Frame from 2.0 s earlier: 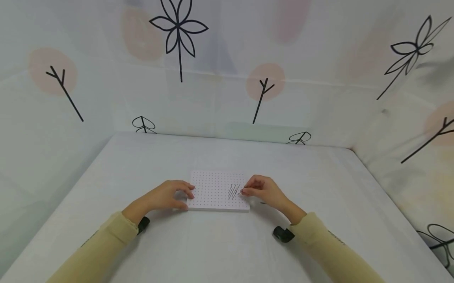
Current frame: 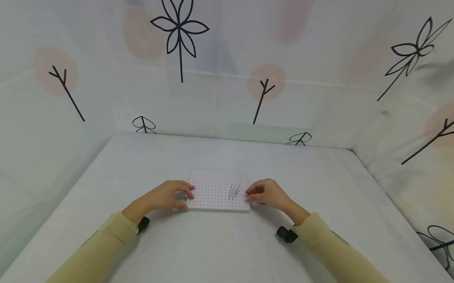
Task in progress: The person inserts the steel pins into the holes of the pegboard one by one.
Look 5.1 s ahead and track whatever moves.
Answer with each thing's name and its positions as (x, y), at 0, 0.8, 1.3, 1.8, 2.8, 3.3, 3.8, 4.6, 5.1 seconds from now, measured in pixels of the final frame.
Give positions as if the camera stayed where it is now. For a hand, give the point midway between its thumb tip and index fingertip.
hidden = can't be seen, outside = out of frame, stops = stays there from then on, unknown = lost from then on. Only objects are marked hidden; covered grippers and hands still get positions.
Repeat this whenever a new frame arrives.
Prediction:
thin steel pin: (266, 204) (266, 204) (266, 204) (268, 205) (259, 197) (252, 196) (244, 194) (238, 195) (237, 195)
right hand: (253, 198) (269, 202) (274, 205) (274, 206) (266, 195) (259, 195) (252, 194) (246, 195) (244, 198)

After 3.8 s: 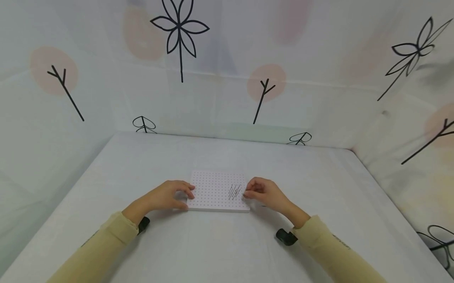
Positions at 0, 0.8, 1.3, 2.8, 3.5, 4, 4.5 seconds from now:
right hand: (253, 194) (246, 195) (244, 198) (266, 203) (275, 208) (273, 209) (272, 203)

